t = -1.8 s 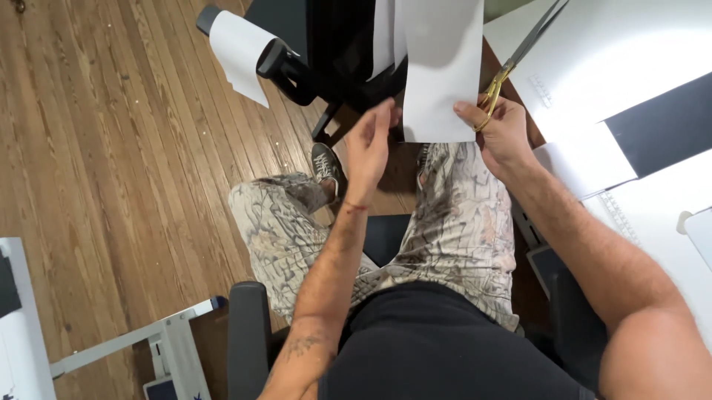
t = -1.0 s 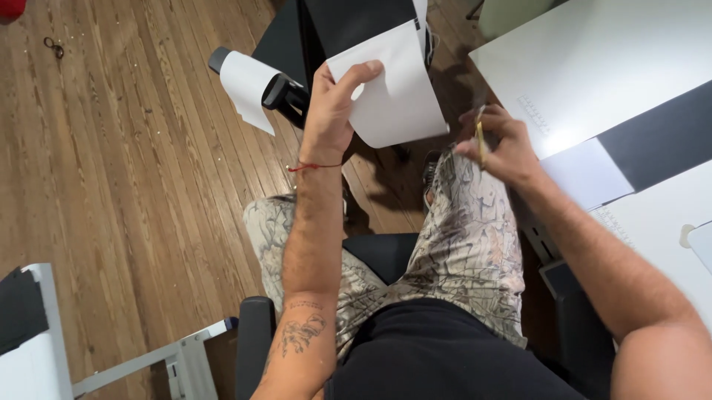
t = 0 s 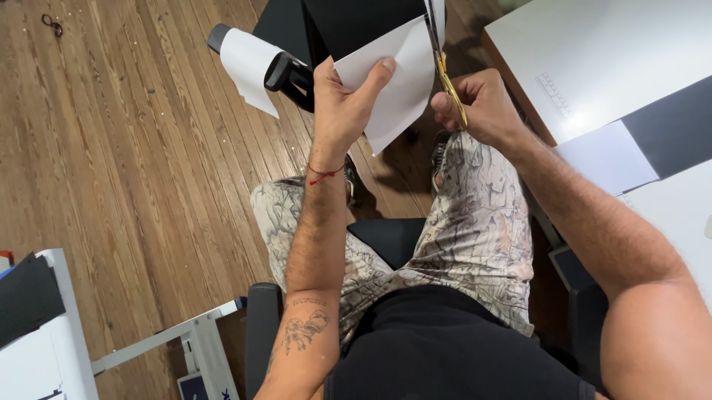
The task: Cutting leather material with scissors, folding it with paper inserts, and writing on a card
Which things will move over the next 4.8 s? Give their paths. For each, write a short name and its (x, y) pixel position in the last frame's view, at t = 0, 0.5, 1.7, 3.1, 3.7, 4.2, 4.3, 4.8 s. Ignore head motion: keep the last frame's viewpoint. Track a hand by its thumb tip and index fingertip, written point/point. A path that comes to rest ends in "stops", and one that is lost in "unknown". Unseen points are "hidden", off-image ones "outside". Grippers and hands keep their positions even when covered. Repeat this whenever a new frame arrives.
gold-handled scissors: (442, 67) (441, 64) (497, 38) (434, 65) (443, 76) (439, 72) (439, 73) (480, 53)
black and white leather strip: (378, 61) (387, 71) (373, 64) (378, 73) stops
left hand: (388, 62)/(382, 58) (389, 63)/(383, 59) (375, 61)/(377, 59) (372, 53)/(375, 79) (370, 54)/(377, 71) (369, 53)/(377, 68) (369, 53)/(378, 68) (367, 54)/(375, 76)
right hand: (432, 103)/(440, 118) (426, 100)/(442, 120) (474, 40)/(460, 79) (424, 99)/(432, 122) (435, 107)/(443, 129) (428, 109)/(448, 131) (427, 109)/(448, 132) (437, 75)/(443, 83)

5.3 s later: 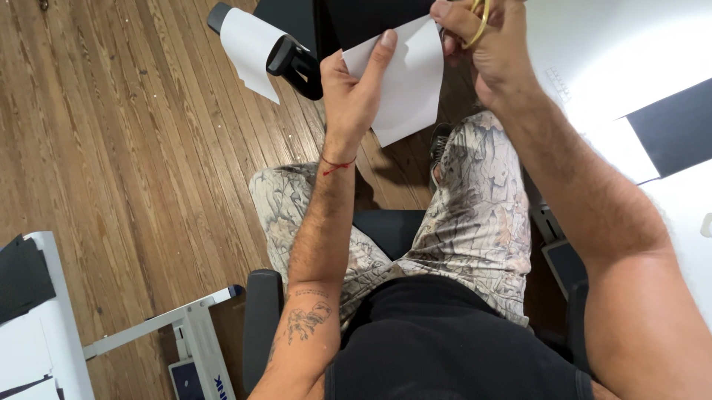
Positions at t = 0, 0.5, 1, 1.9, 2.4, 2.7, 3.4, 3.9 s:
gold-handled scissors: (478, 17) (470, 56) (442, 59) (446, 57) (447, 57) (495, 53) (539, 122) (557, 229)
black and white leather strip: (395, 61) (387, 59) (390, 63) (389, 65) (389, 65) (388, 62) (397, 107) (450, 143)
left hand: (386, 39)/(391, 52) (377, 38)/(382, 69) (378, 40)/(385, 66) (375, 39)/(382, 58) (375, 38)/(381, 63) (369, 53)/(376, 52) (350, 81)/(365, 75) (330, 29)/(348, 16)
right hand: (431, 7)/(445, 17) (457, 77)/(459, 102) (428, 94)/(440, 109) (432, 98)/(451, 114) (429, 89)/(448, 110) (478, 75)/(465, 96) (485, 176)/(501, 172) (542, 260)/(555, 267)

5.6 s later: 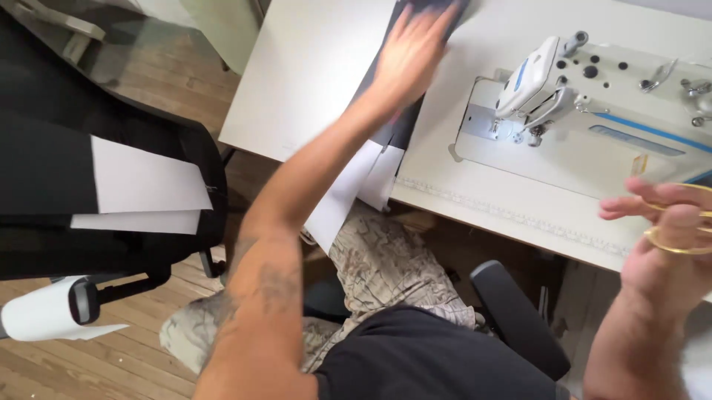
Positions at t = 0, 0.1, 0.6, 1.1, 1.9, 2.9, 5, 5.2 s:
gold-handled scissors: (681, 220) (679, 209) (520, 152) (466, 135) (454, 154) (230, 189) (312, 221) (262, 207)
black and white leather strip: hidden (413, 79) (385, 136) (378, 143) (361, 186) stops
black and white leather strip: (95, 172) (95, 172) (95, 172) (95, 172) (95, 172) (223, 226) hidden (101, 388)
right hand: (680, 204)/(657, 191) (646, 188)/(620, 189) (464, 190)/(461, 182) (444, 161)/(467, 162) (435, 175)/(446, 179) (217, 228)/(223, 215) (312, 242)/(314, 234) (283, 243)/(299, 241)

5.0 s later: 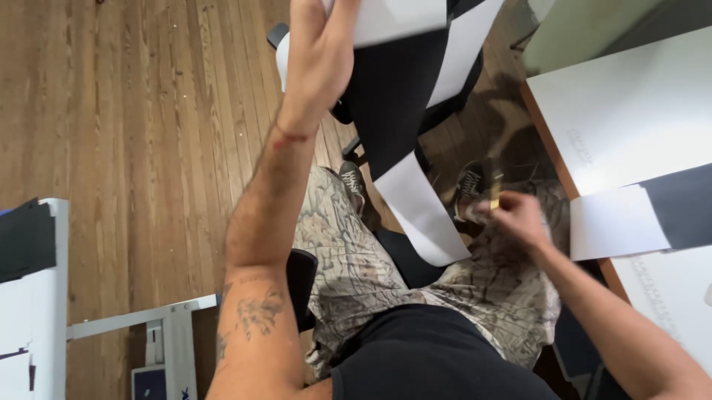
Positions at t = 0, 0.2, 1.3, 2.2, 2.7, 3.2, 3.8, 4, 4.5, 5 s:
gold-handled scissors: (495, 194) (534, 141) (473, 231) (618, 199) outside outside outside outside (621, 169) (547, 101)
black and white leather strip: hidden (400, 112) (374, 214) (463, 132) outside outside outside (708, 201) stops
black and white leather strip: (462, 50) (462, 50) (462, 50) (462, 50) (462, 50) (462, 50) (462, 50) (462, 50) (462, 50) (493, 50)
right hand: (477, 206)/(479, 204) (521, 177)/(507, 192) (444, 301)/(493, 290) (566, 255)/(548, 233) outside outside outside (701, 296)/(704, 298) (570, 202)/(575, 194) (557, 112)/(537, 148)

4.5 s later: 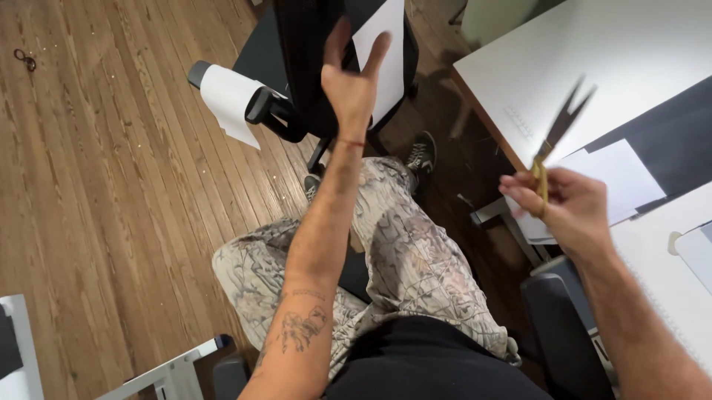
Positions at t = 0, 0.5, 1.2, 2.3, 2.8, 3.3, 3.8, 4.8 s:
gold-handled scissors: (547, 150) (458, 100) (424, 107) (457, 123) (460, 165) (409, 165) (388, 148) (383, 133)
black and white leather strip: (376, 50) (386, 66) (379, 93) (404, 114) (392, 136) (402, 140) (401, 150) (400, 164)
left hand: (381, 39)/(343, 22) (379, 52)/(374, 37) (368, 83)/(368, 74) (390, 100)/(391, 86) (346, 52)/(336, 35) (375, 70)/(316, 51) (374, 74)/(319, 63) (377, 81)/(359, 81)
right hand: (507, 193)/(513, 182) (467, 111)/(462, 147) (429, 125)/(436, 145) (443, 158)/(457, 148) (450, 182)/(461, 181) (444, 181)/(451, 201) (414, 156)/(433, 181) (406, 158)/(427, 173)

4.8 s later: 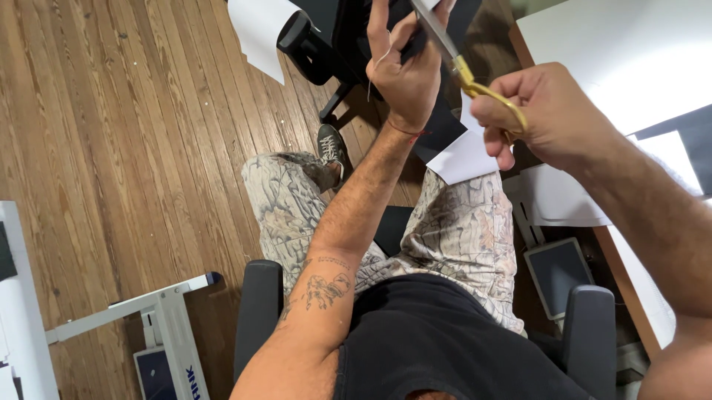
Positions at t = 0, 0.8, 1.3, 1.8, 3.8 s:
gold-handled scissors: (463, 71) outside hidden hidden (707, 346)
black and white leather strip: (447, 117) (639, 189) (665, 171) (676, 141) (638, 217)
left hand: (445, 15)/(425, 10) (561, 205)/(613, 120) (597, 153)/(609, 133) (583, 158)/(562, 130) (594, 217)/(563, 210)
right hand: (464, 108)/(483, 129) outside unknown

